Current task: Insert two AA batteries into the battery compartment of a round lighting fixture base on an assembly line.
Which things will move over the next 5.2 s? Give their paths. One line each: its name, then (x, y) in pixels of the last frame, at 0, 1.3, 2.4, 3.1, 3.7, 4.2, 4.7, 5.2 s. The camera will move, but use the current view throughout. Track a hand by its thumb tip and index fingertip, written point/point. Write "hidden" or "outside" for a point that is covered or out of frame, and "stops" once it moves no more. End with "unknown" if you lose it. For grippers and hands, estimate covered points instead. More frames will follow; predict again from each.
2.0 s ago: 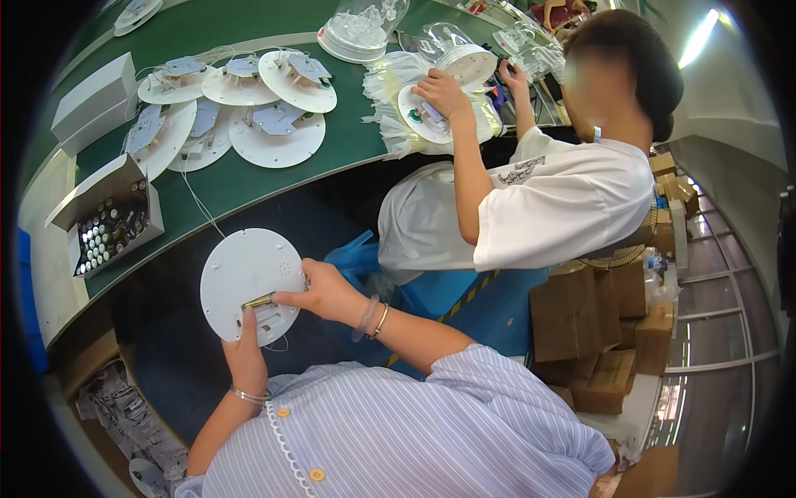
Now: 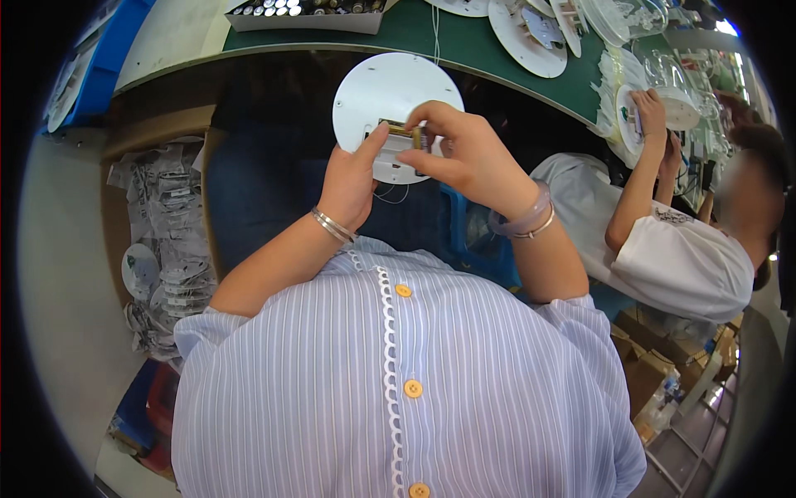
round white lamp base: (398, 117) (364, 106) (389, 112) (391, 108) (404, 111) (401, 111) (403, 117) (396, 108)
gold and blue AA battery: (397, 127) (361, 117) (389, 121) (392, 121) (404, 121) (403, 121) (407, 129) (399, 120)
gold and blue AA battery: (420, 138) (365, 115) (385, 143) (396, 139) (403, 139) (402, 137) (403, 143) (397, 137)
gold and blue AA battery: hidden hidden hidden hidden hidden (490, 133) (443, 132) (396, 153)
left hand: (382, 127)/(386, 118) (322, 116)/(351, 108) (342, 118)/(369, 112) (344, 115)/(372, 111) (380, 127)/(386, 109) (388, 125)/(393, 113) (374, 118)/(390, 116) (346, 109)/(375, 110)
right hand: (408, 160)/(412, 130) (363, 130)/(364, 98) (402, 157)/(404, 136) (401, 155)/(402, 133) (444, 135)/(447, 122) (487, 119)/(493, 92) (442, 148)/(437, 123) (420, 171)/(426, 146)

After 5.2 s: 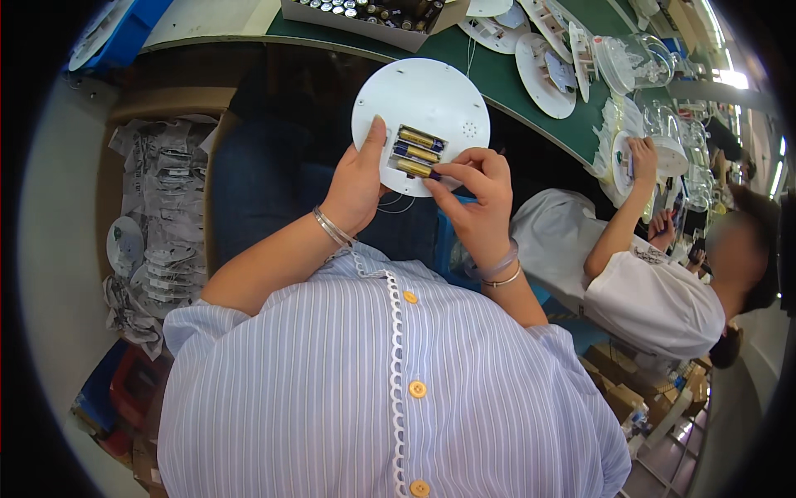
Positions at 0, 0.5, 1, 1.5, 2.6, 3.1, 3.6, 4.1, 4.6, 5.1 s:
round white lamp base: (420, 126) (420, 123) (386, 89) (182, 54) (159, 135) (458, 149) (607, 24) (552, 14) stops
gold and blue AA battery: (422, 138) (421, 140) (375, 104) (159, 80) (180, 188) hidden hidden hidden hidden hidden
gold and blue AA battery: (417, 153) (416, 154) (373, 124) (170, 104) (210, 190) hidden hidden hidden hidden hidden
gold and blue AA battery: (415, 168) (411, 167) (370, 144) (181, 127) (237, 192) hidden hidden hidden hidden hidden
left hand: (376, 118)/(398, 124) (375, 127)/(399, 126) (307, 106)/(349, 84) (146, 142)/(173, 84) (169, 271)/(151, 220) (408, 178)/(441, 169) (286, 122)/(254, 81) (228, 151)/(236, 115) outside (168, 199)/(161, 179)
right hand: (435, 188)/(445, 166) (433, 171)/(453, 142) (390, 227)/(430, 108) (389, 236)/(375, 250) (402, 223)/(382, 214) (522, 191)/(485, 152) (629, 67)/(617, 49) (540, 50)/(529, 41) (523, 73)/(527, 54) (431, 12)/(435, 7)

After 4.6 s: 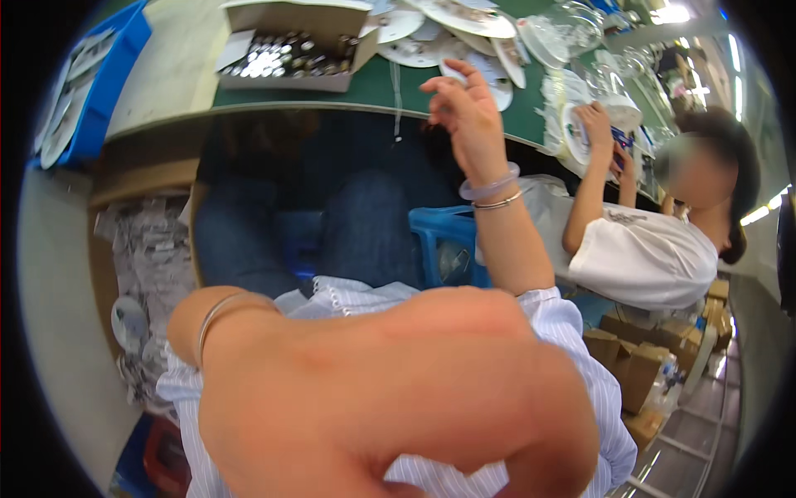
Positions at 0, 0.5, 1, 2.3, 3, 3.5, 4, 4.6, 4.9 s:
round white lamp base: hidden hidden hidden hidden (125, 299) (82, 212) (168, 28) (136, 59) (96, 59)
round white lamp base: hidden hidden hidden hidden hidden hidden (198, 28) (187, 50) (187, 50)
gold and blue AA battery: hidden hidden hidden hidden (372, 32) (396, 71) (426, 116) (404, 131) (345, 81)
left hand: outside (160, 274)/(150, 256) (189, 312)/(185, 303) (162, 328)/(159, 332) (118, 317)/(117, 326) (64, 235)/(59, 240) (182, 59)/(182, 55) (136, 82)/(143, 59) (73, 116)/(68, 103)
right hand: (443, 83)/(445, 63) (351, 49)/(354, 43) (362, 47)/(363, 29) (347, 52)/(339, 51) (397, 27)/(382, 28) (418, 68)/(395, 66) (443, 110)/(425, 106) (408, 120)/(407, 133) (342, 67)/(312, 63)

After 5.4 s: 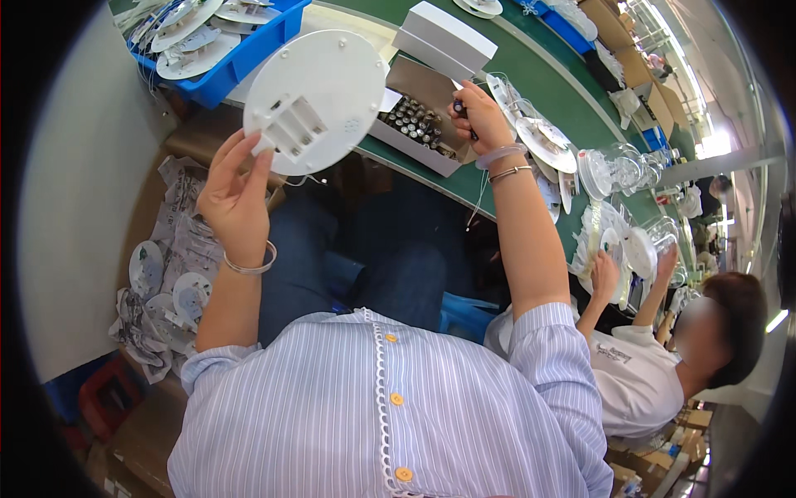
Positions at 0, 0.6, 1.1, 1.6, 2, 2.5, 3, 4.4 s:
round white lamp base: (313, 102) (410, 159) (402, 206) (410, 226) (411, 225) (411, 229) (413, 229) (421, 238)
gold and blue AA battery: (460, 108) (483, 161) (502, 213) (440, 239) (422, 238) (417, 245) (420, 241) (425, 249)
gold and blue AA battery: hidden hidden hidden hidden hidden hidden (492, 244) (426, 261)
white cardboard battery box: (423, 118) (420, 131) (416, 147) stops
left hand: (264, 153)/(251, 131) (353, 188)/(340, 154) (369, 215)/(380, 206) (392, 242)/(398, 228) (391, 239)/(400, 227) (399, 249)/(404, 238) (400, 237)/(407, 232) (411, 254)/(410, 235)
right hand: (456, 90)/(451, 84) (462, 193)/(455, 189) (503, 208)/(499, 194) (441, 251)/(440, 233) (455, 230)/(479, 204) (433, 245)/(450, 222) (487, 238)/(497, 206) (459, 248)/(456, 230)

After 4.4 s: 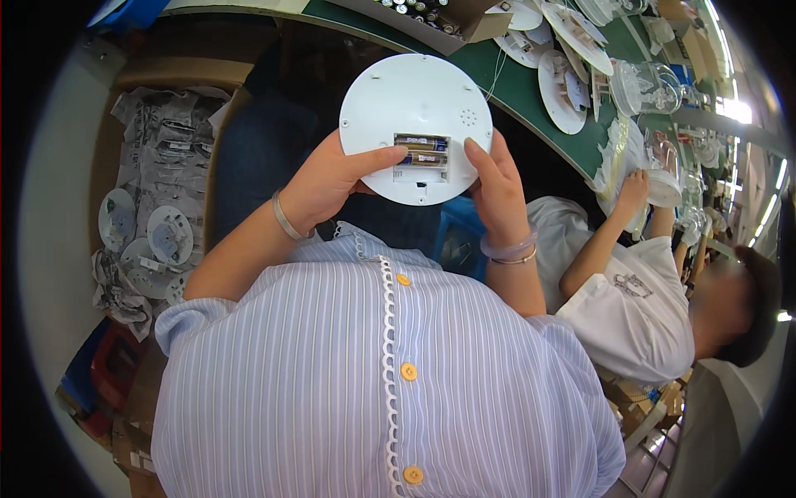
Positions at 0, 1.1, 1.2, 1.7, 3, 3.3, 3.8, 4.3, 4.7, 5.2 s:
round white lamp base: (415, 128) (362, 108) (362, 107) (369, 96) (376, 98) (376, 102) (388, 95) (199, 26) (79, 159) (70, 348)
gold and blue AA battery: (422, 143) (370, 121) (369, 121) (376, 107) (385, 112) (386, 116) (375, 106) (298, 138) (194, 204) (76, 344)
gold and blue AA battery: (423, 158) (370, 136) (369, 135) (379, 121) (388, 128) (388, 132) (373, 128) (296, 164) (187, 237) (69, 383)
gold and blue AA battery: hidden hidden hidden (406, 111) (387, 142) (388, 146) (371, 148) (294, 189) (182, 270) hidden
left hand: (401, 150)/(400, 124) (343, 120)/(347, 109) (337, 116)/(344, 109) (335, 99)/(353, 97) (343, 110)/(358, 103) (345, 119)/(359, 113) (313, 93)/(357, 87) (148, 100)/(184, 53) (59, 225)/(65, 138) (122, 426)/(83, 435)
right hand: (466, 144)/(462, 120) (439, 6)/outside (440, 4)/outside (421, 125)/(423, 102) (408, 134)/(412, 113) (404, 137)/(413, 117) (407, 161)/(406, 100) (384, 207)/(368, 216) (408, 182)/(365, 163) (387, 210)/(333, 172)

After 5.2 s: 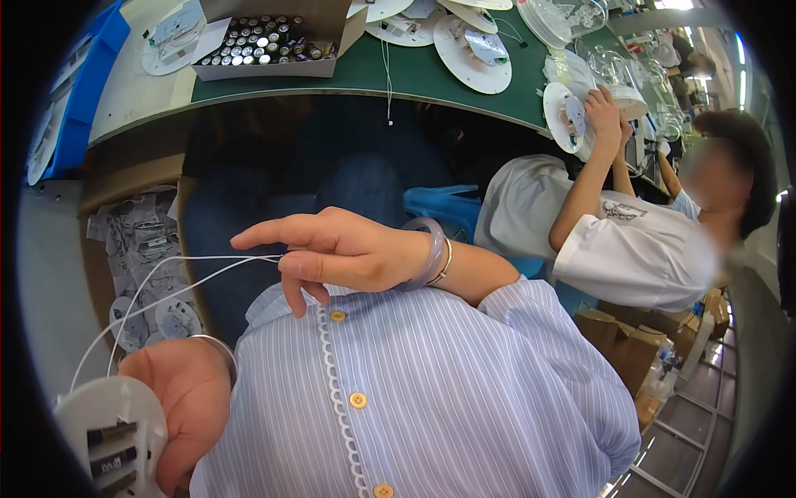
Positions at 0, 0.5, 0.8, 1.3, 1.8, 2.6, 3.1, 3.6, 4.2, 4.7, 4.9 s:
round white lamp base: (109, 438) (135, 178) (275, 187) (373, 104) (525, 8) (512, 16) stops
round white lamp base: (175, 40) (175, 40) (175, 40) (175, 40) (175, 40) (181, 36) (110, 71) (166, 162) (221, 157) (252, 175) (248, 179)
gold and blue AA battery: (112, 435) (155, 208) hidden hidden hidden hidden hidden hidden hidden hidden hidden
gold and blue AA battery: (114, 461) (176, 215) hidden hidden hidden hidden hidden hidden hidden hidden hidden
gold and blue AA battery: (118, 484) (196, 224) hidden hidden hidden hidden hidden hidden hidden hidden hidden
left hand: (157, 483)/(130, 492) (122, 296)/(107, 246) (241, 249)/(199, 225) (291, 220)/(293, 200) (191, 209)/(182, 185) (201, 50)/(184, 18) (78, 113)/(94, 96) (142, 191)/(177, 152) (184, 188)/(220, 170) (205, 184)/(246, 183) (201, 185)/(242, 186)
right hand: (287, 269)/(242, 249) (332, 217)/(299, 175) (381, 180)/(362, 131) (500, 95)/(453, 81) (540, 35)/(528, 21) (463, 51)/(451, 51) (319, 50)/(324, 40) (306, 46)/(315, 41) (313, 54)/(311, 42) (304, 41)/(307, 26) (310, 16)/(314, 11)

